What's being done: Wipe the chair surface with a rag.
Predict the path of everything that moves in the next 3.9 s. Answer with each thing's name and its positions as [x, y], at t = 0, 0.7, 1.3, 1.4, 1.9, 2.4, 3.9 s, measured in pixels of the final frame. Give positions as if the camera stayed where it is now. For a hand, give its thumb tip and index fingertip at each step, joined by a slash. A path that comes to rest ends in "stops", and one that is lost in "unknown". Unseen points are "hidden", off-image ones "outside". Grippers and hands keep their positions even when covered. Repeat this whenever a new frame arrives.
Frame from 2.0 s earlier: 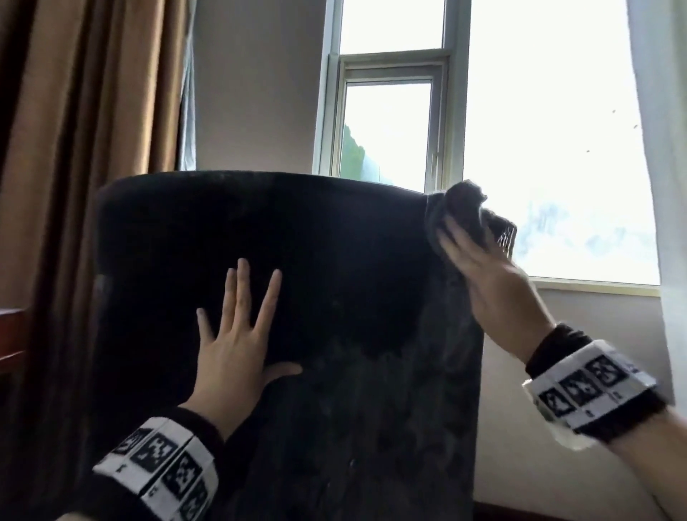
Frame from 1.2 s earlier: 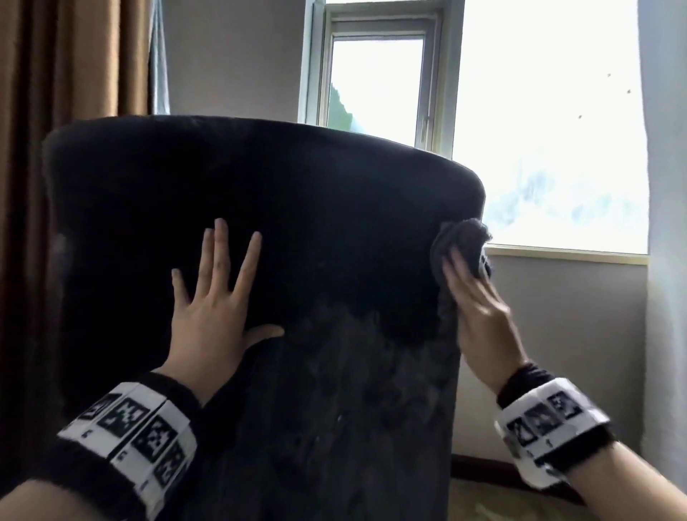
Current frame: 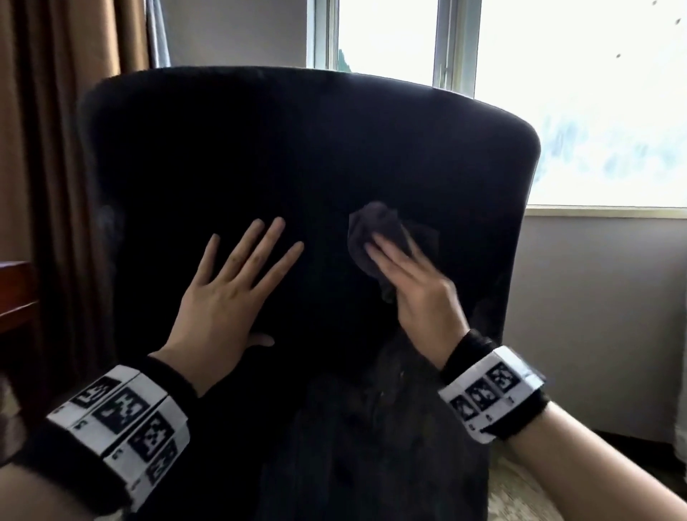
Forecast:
dark gray rag: [381, 238] [304, 469] [404, 280] [402, 308] [420, 364] [446, 413] [486, 362]
left hand: [262, 357]/[289, 245] [264, 380]/[289, 272] [292, 414]/[312, 317] [309, 403]/[327, 312] [331, 396]/[348, 309] [350, 390]/[366, 314] [345, 407]/[369, 316]
right hand: [407, 281]/[376, 243] [335, 493]/[312, 489] [423, 320]/[387, 291] [417, 355]/[390, 319] [419, 415]/[407, 366] [422, 460]/[425, 403] [461, 393]/[472, 336]

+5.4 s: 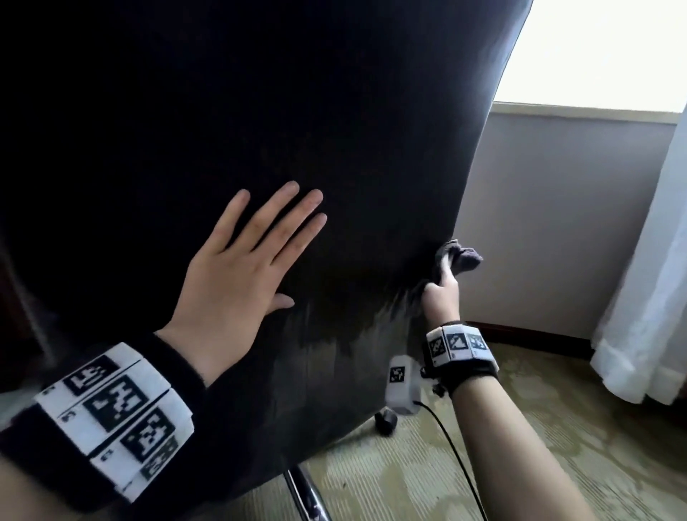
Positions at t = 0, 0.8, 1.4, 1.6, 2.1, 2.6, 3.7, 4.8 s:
dark gray rag: [455, 259] [398, 366] [422, 249] [406, 372] [413, 366] [386, 378] [352, 326] [259, 414]
left hand: [296, 293]/[316, 205] [287, 342]/[316, 261] [226, 400]/[281, 302] [233, 392]/[285, 298] [235, 390]/[285, 299] [259, 382]/[293, 304] [248, 384]/[272, 303] [189, 380]/[207, 300]
right hand: [424, 293]/[442, 249] [364, 386]/[387, 341] [391, 291]/[415, 236] [376, 397]/[393, 348] [387, 382]/[401, 350] [345, 408]/[373, 356] [302, 390]/[336, 322] [286, 445]/[251, 420]

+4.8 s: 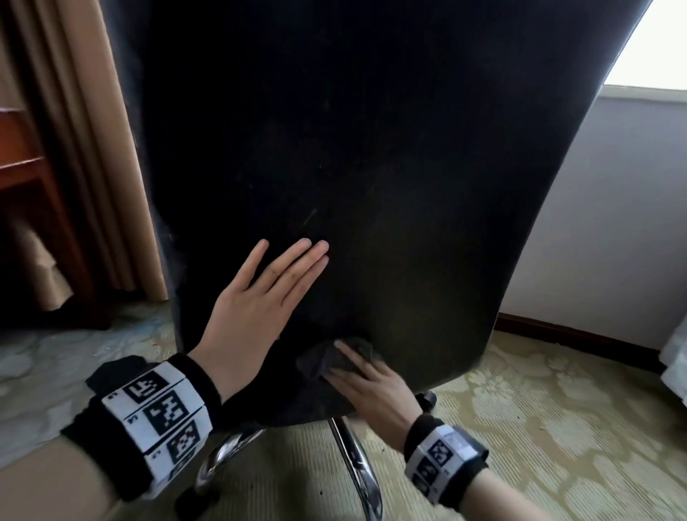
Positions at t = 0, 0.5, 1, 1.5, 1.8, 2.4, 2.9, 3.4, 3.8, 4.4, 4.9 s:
dark gray rag: [333, 361] [326, 351] [328, 272] [314, 195] [242, 203] [514, 192] [470, 384] [481, 365] [475, 237] outside [140, 148]
left hand: [284, 320]/[315, 249] [289, 321]/[316, 245] [240, 301]/[275, 212] [230, 275]/[210, 152] [223, 279]/[204, 160] [277, 282]/[285, 172] [344, 314]/[398, 225] [349, 312]/[414, 234] [266, 308]/[352, 251] [232, 310]/[183, 169] [171, 262]/[59, 129]
right hand: [355, 390]/[326, 364] [349, 380]/[321, 356] [352, 307]/[315, 278] [333, 239]/[299, 203] [258, 245]/[235, 217] [459, 267]/[485, 190] [416, 397]/[476, 351] [463, 372]/[481, 347] [444, 292]/[452, 225] outside [175, 190]/[141, 171]

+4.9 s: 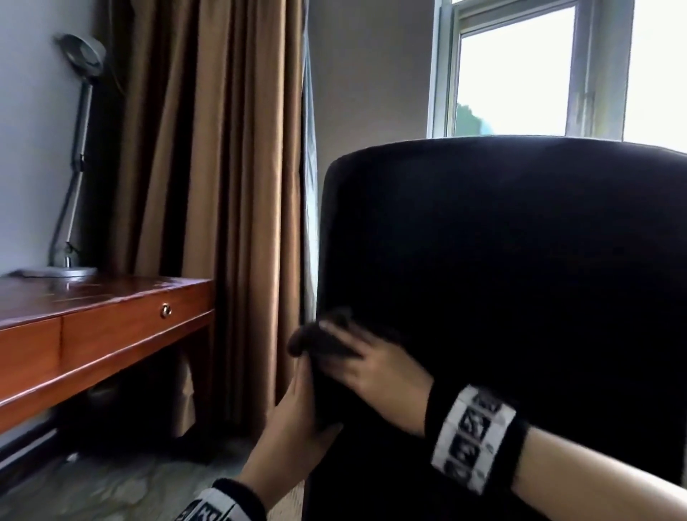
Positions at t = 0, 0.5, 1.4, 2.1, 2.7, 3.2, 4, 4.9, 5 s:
dark gray rag: [327, 338] [395, 447] [467, 372] [374, 445] [482, 387] [566, 507] [666, 498] [464, 381] [429, 336]
black leather swivel chair: [499, 344] [499, 344] [499, 344] [488, 343] [511, 369] [537, 407] [561, 439] [542, 324] [542, 324]
left hand: [339, 427]/[303, 338] [340, 447]/[325, 351] [354, 444]/[371, 357] [325, 436]/[311, 349] [371, 472]/[356, 379] [457, 517]/[469, 419] outside/[608, 459] [457, 397]/[433, 362] [421, 361]/[398, 326]
right hand: [346, 368]/[324, 353] [422, 493]/[389, 461] [488, 426]/[443, 377] [389, 495]/[362, 471] [481, 447]/[464, 385] outside/[534, 482] outside/[627, 473] [471, 368]/[456, 359] [435, 300]/[420, 316]

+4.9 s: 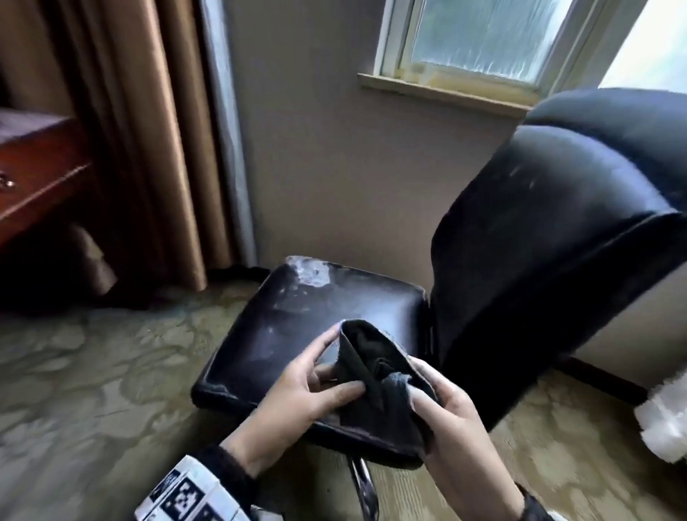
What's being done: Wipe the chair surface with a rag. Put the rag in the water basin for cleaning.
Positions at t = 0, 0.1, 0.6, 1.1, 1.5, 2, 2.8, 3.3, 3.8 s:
dark gray rag: [378, 381] [345, 348] hidden hidden hidden hidden hidden hidden hidden
left hand: [368, 393]/[352, 326] [333, 362]/[314, 292] unknown
right hand: [386, 397]/[373, 360] [354, 347]/[336, 321] unknown

